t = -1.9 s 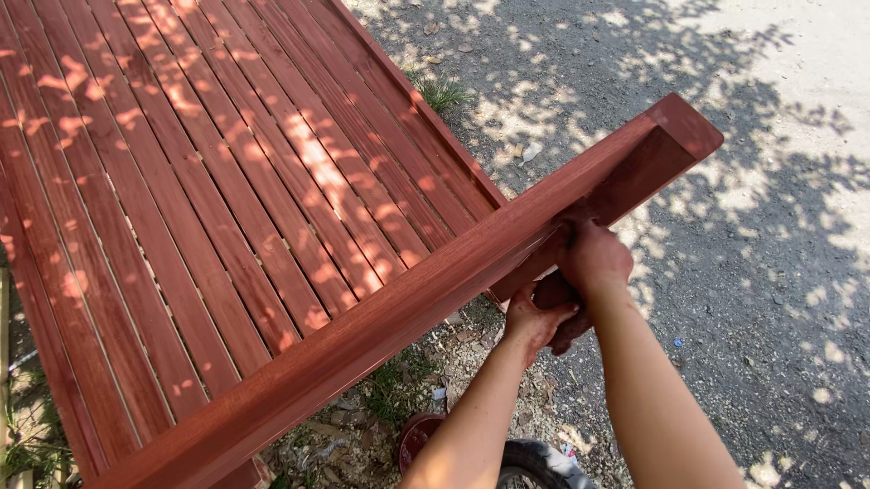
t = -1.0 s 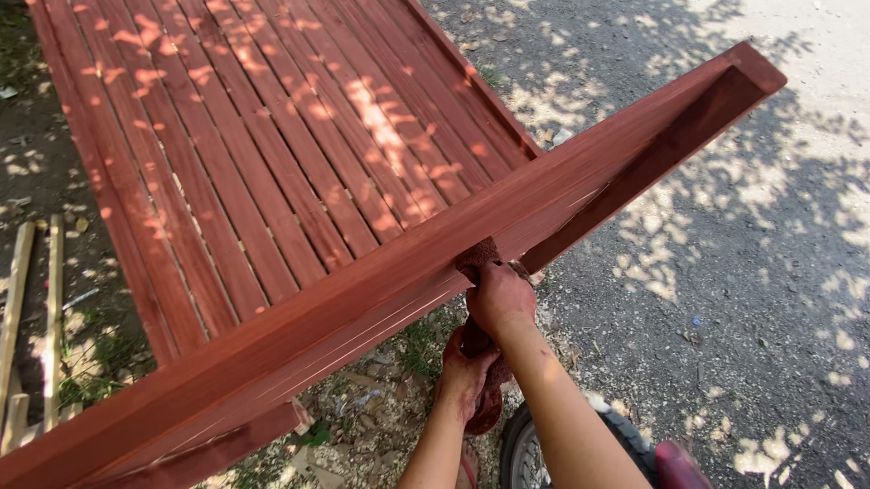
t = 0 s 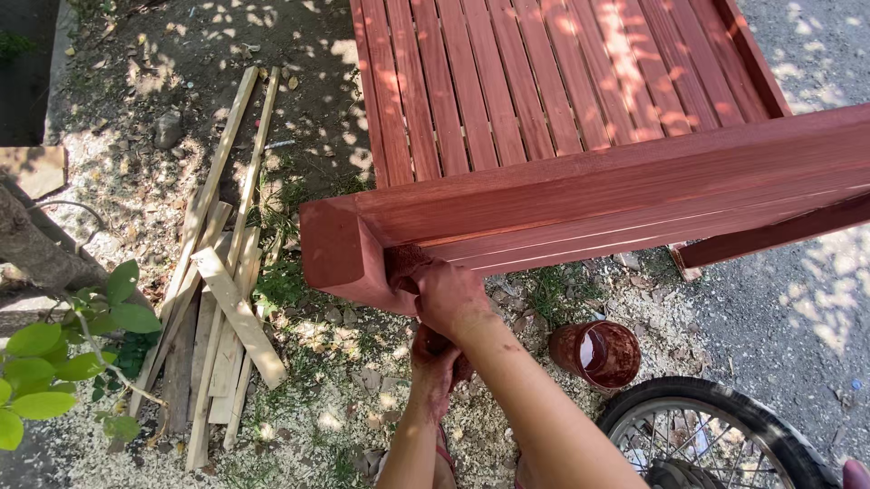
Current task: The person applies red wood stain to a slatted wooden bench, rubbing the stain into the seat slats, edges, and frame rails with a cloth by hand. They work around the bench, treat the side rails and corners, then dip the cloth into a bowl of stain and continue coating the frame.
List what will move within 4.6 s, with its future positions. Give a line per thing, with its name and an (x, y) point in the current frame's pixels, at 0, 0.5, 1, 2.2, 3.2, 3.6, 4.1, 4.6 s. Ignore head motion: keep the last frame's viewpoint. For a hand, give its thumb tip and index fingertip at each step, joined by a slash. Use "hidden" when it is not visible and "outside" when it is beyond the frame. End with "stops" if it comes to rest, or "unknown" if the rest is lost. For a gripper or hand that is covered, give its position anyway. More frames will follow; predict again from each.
red-stained cloth: (411, 269) (449, 293) (420, 290) (451, 281) (426, 291) (559, 309) (419, 293) (469, 330)
left hand: (468, 335)/(451, 318) (496, 354)/(479, 339) (451, 343)/(446, 332) (491, 330)/(479, 317) (443, 330)/(438, 317) (558, 331)/(547, 301) (431, 333)/(426, 317) (485, 343)/(473, 323)
right hand: (421, 297)/(424, 287) (455, 318)/(447, 304) (422, 311)/(430, 307) (465, 301)/(474, 301) (438, 311)/(437, 307) (575, 278)/(579, 271) (430, 314)/(437, 318) (487, 299)/(496, 269)

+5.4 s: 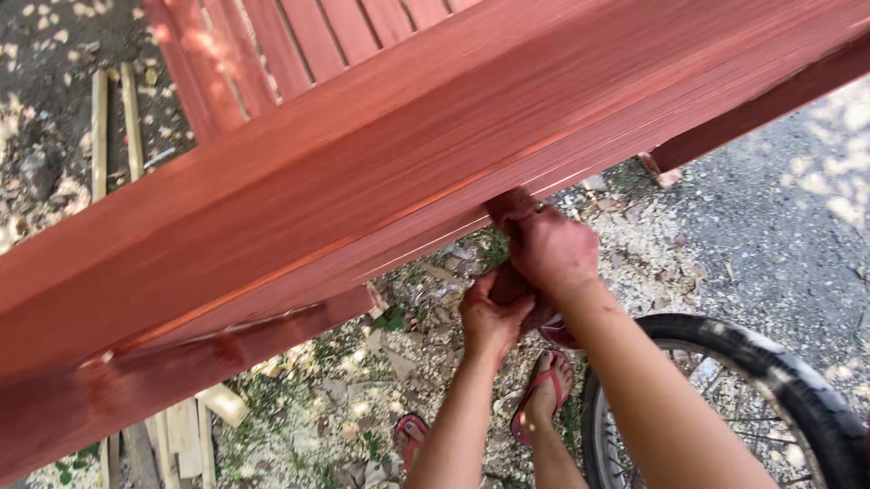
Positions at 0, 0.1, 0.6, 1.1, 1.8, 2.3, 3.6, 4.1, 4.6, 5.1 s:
red-stained cloth: (511, 280) (561, 261) (523, 211) (512, 221) (713, 192) (638, 232) (765, 166) (792, 169) (787, 160) (763, 152)
left hand: (535, 291)/(519, 261) (576, 280)/(561, 256) (520, 271)/(523, 267) (514, 282)/(515, 278) (723, 215)/(704, 192) (653, 251)/(640, 231) (788, 185)/(771, 171) (819, 191)/(802, 161) (785, 189)/(765, 168) (771, 176)/(753, 150)
right hand: (509, 228)/(525, 226) (567, 201)/(582, 204) (527, 236)/(520, 219) (517, 234)/(504, 221) (752, 126)/(747, 115) (662, 186)/(655, 179) (812, 117)/(801, 93) (855, 107)/(842, 84) (816, 99)/(826, 63) (814, 91)/(822, 74)

